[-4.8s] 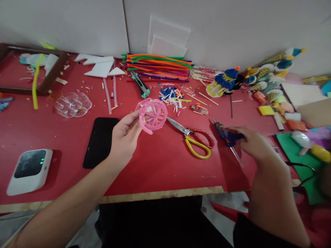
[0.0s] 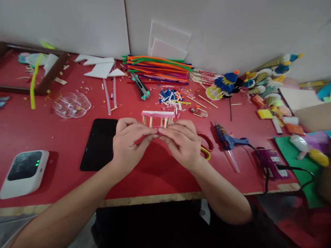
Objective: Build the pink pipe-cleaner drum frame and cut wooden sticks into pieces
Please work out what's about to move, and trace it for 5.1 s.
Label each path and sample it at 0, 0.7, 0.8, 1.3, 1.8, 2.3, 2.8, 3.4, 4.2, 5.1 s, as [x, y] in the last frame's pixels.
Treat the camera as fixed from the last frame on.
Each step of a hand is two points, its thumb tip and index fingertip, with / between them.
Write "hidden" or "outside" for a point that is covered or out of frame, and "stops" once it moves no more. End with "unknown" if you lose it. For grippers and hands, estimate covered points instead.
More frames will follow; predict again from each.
pink pipe-cleaner drum frame: [158, 122] [160, 124] [160, 123] [157, 129] [155, 135] [154, 135] [157, 135] [155, 134] [153, 127] [153, 128]
left hand: [156, 134]/[157, 134] [154, 133]/[160, 131] [155, 133]/[159, 128] [157, 127]/[155, 119] [151, 123]/[153, 123] [150, 124]/[151, 124] [148, 125]/[156, 122] [144, 121]/[146, 121] [158, 136]/[152, 123] [154, 137]/[155, 127]
right hand: [164, 136]/[158, 133] [167, 133]/[161, 134] [166, 132]/[162, 132] [165, 128]/[166, 126] [173, 120]/[169, 123] [171, 121]/[170, 121] [179, 118]/[176, 125] [187, 111]/[186, 116] [158, 142]/[155, 139] [156, 140]/[154, 126]

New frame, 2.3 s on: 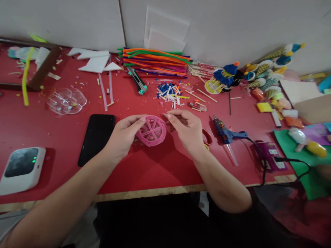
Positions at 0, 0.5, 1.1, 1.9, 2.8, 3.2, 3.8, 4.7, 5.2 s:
pink pipe-cleaner drum frame: [151, 130] [154, 130] [153, 129] [150, 122] [150, 123] [153, 115] [151, 117] [150, 120] [151, 121]
left hand: [146, 119]/[148, 119] [145, 120]/[153, 117] [141, 116]/[143, 116] [155, 130]/[148, 117] [151, 132]/[152, 122] [147, 128]/[155, 122] [148, 127]/[151, 125] [147, 128]/[149, 129] [147, 130]/[149, 131]
right hand: [168, 116]/[167, 116] [177, 113]/[174, 120] [185, 105]/[184, 111] [154, 136]/[151, 133] [153, 135]/[151, 121] [159, 123]/[161, 111] [156, 127]/[159, 116] [164, 120]/[160, 117] [168, 119]/[163, 114]

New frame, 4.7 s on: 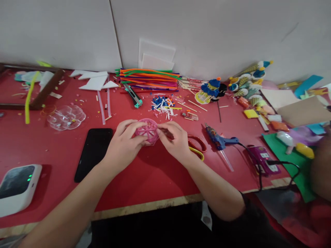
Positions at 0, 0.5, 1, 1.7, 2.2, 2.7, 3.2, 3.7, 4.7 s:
pink pipe-cleaner drum frame: [147, 132] [148, 133] [149, 130] [148, 131] [147, 131] [148, 131] [149, 131] [148, 136] [157, 134]
left hand: [144, 139]/[146, 141] [144, 142]/[146, 142] [142, 139]/[145, 133] [143, 139]/[149, 139] [146, 139]/[150, 138] [146, 140]/[142, 123] [143, 138]/[146, 137] [145, 133]/[141, 131] [143, 132]/[142, 139]
right hand: [159, 132]/[156, 129] [164, 130]/[158, 125] [157, 138]/[153, 136] [156, 137]/[151, 138] [156, 139]/[149, 137] [167, 131]/[155, 123] [157, 135]/[152, 131] [157, 132]/[156, 127] [164, 123]/[168, 133]

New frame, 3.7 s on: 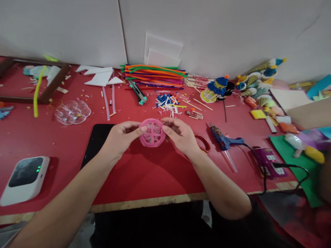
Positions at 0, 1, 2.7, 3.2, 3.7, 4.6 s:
pink pipe-cleaner drum frame: [152, 133] [161, 131] [164, 147] [161, 143] [150, 126] [154, 121]
left hand: [149, 129]/[145, 127] [148, 129]/[146, 135] [155, 144]/[157, 144] [152, 137]/[150, 143] [134, 118]/[135, 117] [149, 131]/[148, 131]
right hand: [161, 129]/[160, 125] [169, 120]/[172, 131] unknown

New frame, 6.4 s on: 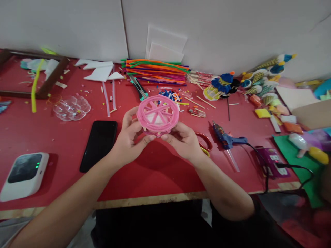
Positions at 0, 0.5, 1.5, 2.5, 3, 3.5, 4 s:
left hand: [156, 138]/[155, 129] [158, 143]/[156, 135] [146, 131]/[146, 115] [152, 142]/[147, 115] [149, 140]/[150, 118] [138, 125]/[157, 129] [156, 142]/[152, 125]
right hand: [161, 138]/[162, 134] [160, 141]/[160, 137] [170, 136]/[164, 130] [167, 138]/[170, 131] [168, 137]/[170, 134] [166, 141]/[165, 136] [164, 143]/[160, 135]

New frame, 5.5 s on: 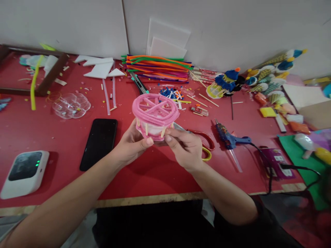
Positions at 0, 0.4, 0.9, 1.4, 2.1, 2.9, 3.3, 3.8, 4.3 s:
pink pipe-cleaner drum frame: [155, 117] [151, 114] [156, 116] [158, 117] [152, 114] [149, 121] [151, 125] [144, 122] [146, 125]
left hand: [157, 141]/[155, 116] [150, 137]/[152, 118] [148, 137]/[153, 125] [155, 138]/[157, 121] [153, 133]/[149, 111] [148, 140]/[143, 110] [158, 154]/[144, 104] [158, 139]/[134, 105] [156, 141]/[133, 109]
right hand: [165, 140]/[160, 135] [176, 135]/[180, 123] [172, 137]/[164, 134] [172, 135]/[167, 135] [180, 125]/[177, 131] [163, 133]/[162, 128] [170, 126]/[163, 122] [162, 132]/[158, 126] [175, 121]/[169, 120]

